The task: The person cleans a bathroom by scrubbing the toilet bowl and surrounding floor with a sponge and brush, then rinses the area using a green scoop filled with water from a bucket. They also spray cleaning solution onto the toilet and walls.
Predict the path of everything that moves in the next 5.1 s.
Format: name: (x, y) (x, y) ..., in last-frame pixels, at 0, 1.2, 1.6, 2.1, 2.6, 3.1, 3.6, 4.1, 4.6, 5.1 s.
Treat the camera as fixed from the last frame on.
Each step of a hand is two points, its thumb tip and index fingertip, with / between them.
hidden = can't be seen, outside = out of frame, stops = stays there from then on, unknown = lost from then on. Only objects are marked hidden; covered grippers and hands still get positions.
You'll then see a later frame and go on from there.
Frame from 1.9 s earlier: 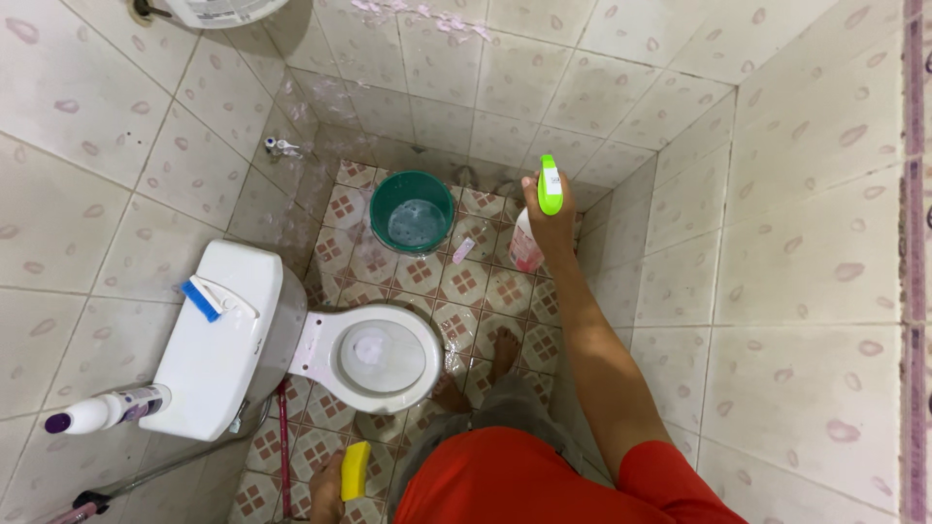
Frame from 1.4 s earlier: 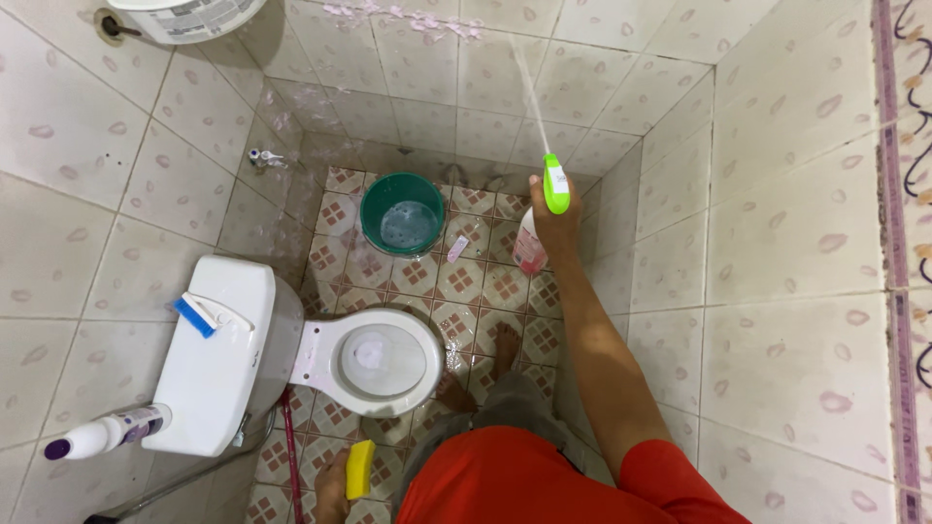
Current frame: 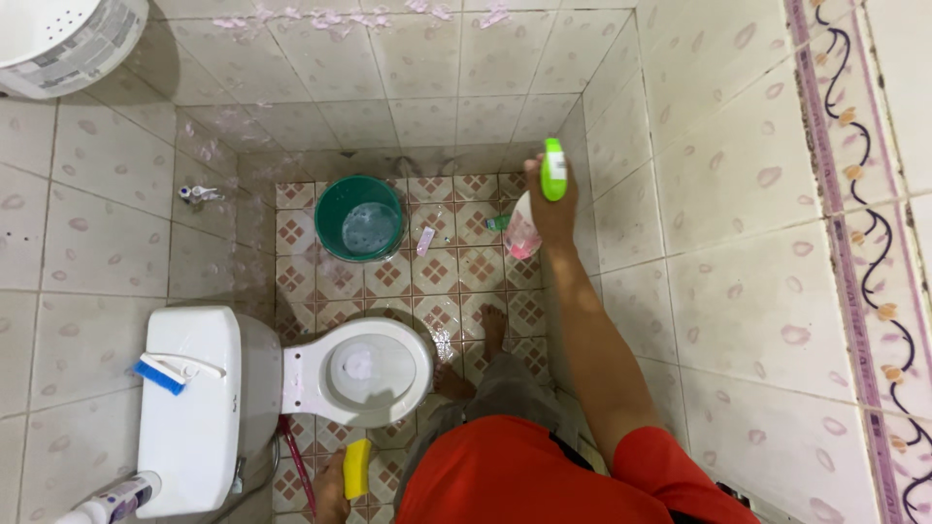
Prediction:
spray bottle with green trigger head: (552, 186) (622, 182) (621, 182) (614, 155) (610, 167) (588, 178) (561, 147) (562, 186) (558, 200) (534, 202)
yellow sponge: (355, 469) (354, 455) (357, 444) (363, 387) (365, 322) (348, 223) (398, 202) (506, 243) (515, 258) (496, 256)
left hand: (342, 438)/(350, 440) (343, 424)/(348, 431) (348, 413)/(356, 415) (354, 357)/(360, 364) (362, 288)/(362, 298) (356, 192)/(353, 203) (414, 175)/(422, 187) (516, 209)/(532, 228) (519, 224)/(534, 238) (496, 225)/(513, 236)
right hand: (529, 166)/(535, 164) (609, 155)/(608, 163) (606, 156)/(606, 163) (600, 131)/(607, 135) (601, 144)/(608, 149) (584, 155)/(596, 162) (546, 122)/(558, 123) (543, 153)/(553, 156) (537, 171)/(546, 165) (510, 178)/(519, 167)

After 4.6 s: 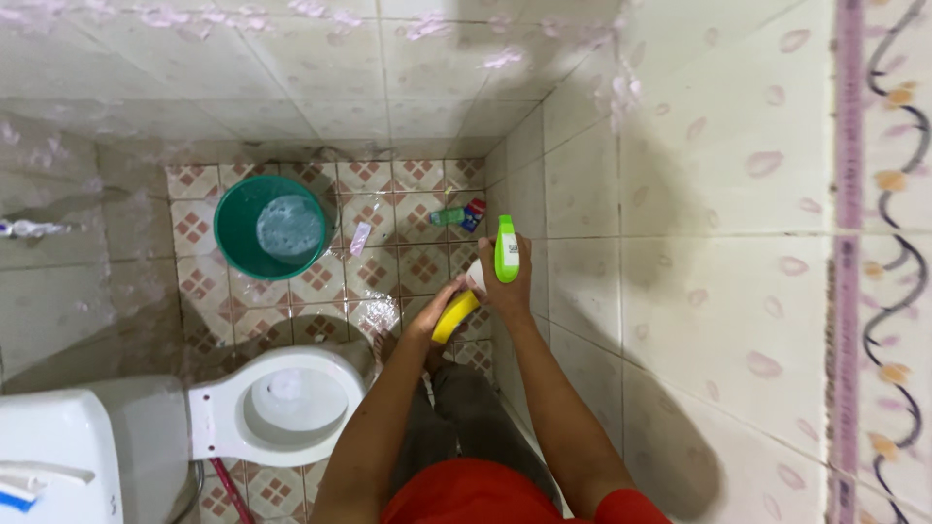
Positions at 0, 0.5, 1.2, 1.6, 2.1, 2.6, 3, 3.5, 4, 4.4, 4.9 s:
spray bottle with green trigger head: (505, 263) (478, 260) (454, 277) (425, 267) (397, 261) (366, 265) (354, 269) (332, 276) (293, 281) (250, 295) (228, 323)
yellow sponge: (454, 316) (433, 309) (445, 339) (429, 330) (409, 321) (397, 325) (388, 328) (379, 330) (353, 333) (323, 337) (312, 356)
left hand: (460, 276)/(478, 288) (434, 273)/(454, 284) (455, 306)/(427, 277) (437, 299)/(407, 273) (413, 287)/(385, 265) (396, 288)/(369, 271) (387, 289)/(359, 271) (369, 292)/(345, 278) (337, 291)/(312, 276) (296, 294)/(278, 280) (235, 323)/(257, 304)
right hand: (480, 246)/(491, 237) (447, 246)/(459, 231) (418, 260)/(428, 254) (388, 258)/(399, 246) (354, 258)/(367, 241) (322, 269)/(330, 250) (306, 276)/(312, 253) (281, 288)/(287, 263) (240, 296)/(248, 279) (194, 317)/(199, 299) (179, 349)/(188, 332)

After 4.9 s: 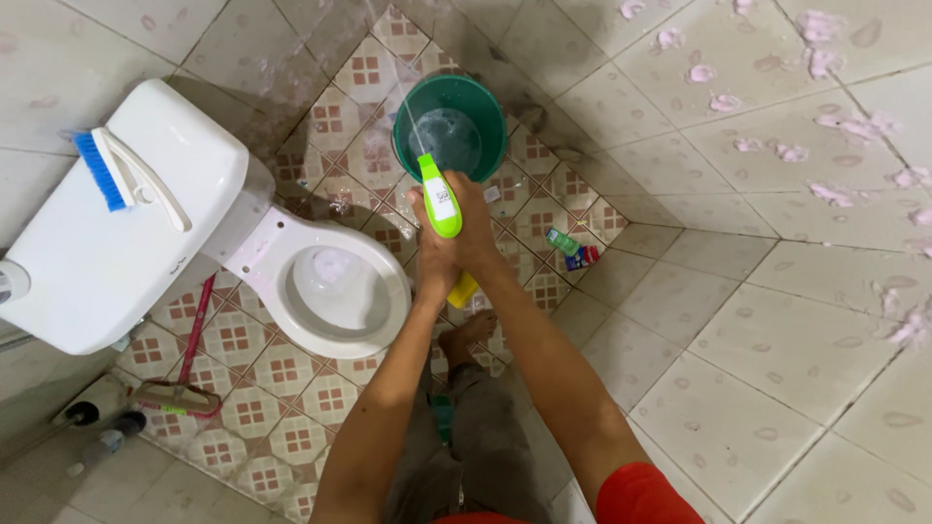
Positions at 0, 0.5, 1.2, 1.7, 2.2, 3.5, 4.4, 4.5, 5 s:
spray bottle with green trigger head: (441, 207) (487, 228) (510, 237) (473, 207) (506, 227) (558, 262) (587, 275) (585, 279) (607, 290)
yellow sponge: (463, 290) (476, 305) (493, 313) (477, 291) (487, 301) (526, 328) (534, 330) (535, 332) (540, 335)
left hand: (434, 208)/(450, 203) (487, 267)/(465, 238) (511, 276)/(493, 247) (485, 250)/(466, 223) (501, 261)/(482, 233) (549, 296)/(533, 268) (555, 306)/(538, 274) (552, 308)/(537, 275) (554, 314)/(548, 282)
right hand: (408, 201)/(426, 192) (462, 211)/(476, 201) (492, 217)/(509, 216) (450, 197)/(466, 184) (487, 207)/(504, 197) (555, 245)/(569, 236) (581, 255)/(596, 249) (583, 256)/(602, 249) (603, 266)/(609, 262)

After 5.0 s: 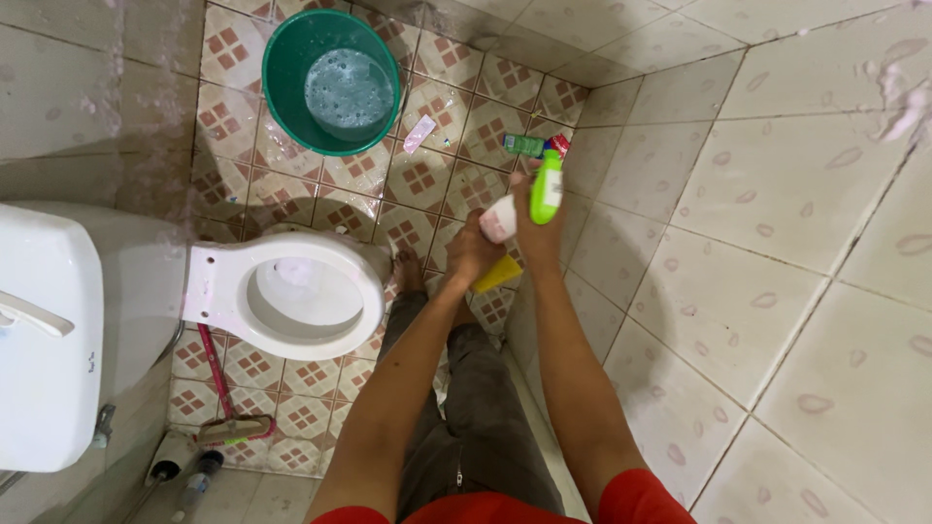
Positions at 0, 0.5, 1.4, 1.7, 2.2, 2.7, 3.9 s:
spray bottle with green trigger head: (543, 201) (565, 194) (520, 188) (557, 206) (547, 204) (513, 171) (417, 137)
yellow sponge: (497, 274) (504, 264) (487, 262) (504, 272) (463, 287) (440, 221) (432, 278)
left hand: (503, 245)/(485, 213) (508, 230)/(493, 198) (504, 212)/(473, 179) (508, 234)/(485, 191) (461, 258)/(442, 241) (435, 193)/(416, 179) (418, 251)/(407, 245)
right hand: (516, 183)/(526, 173) (532, 174)/(552, 155) (499, 165)/(511, 154) (518, 184)/(538, 158) (520, 187)/(528, 181) (495, 170)/(504, 156) (399, 137)/(407, 123)

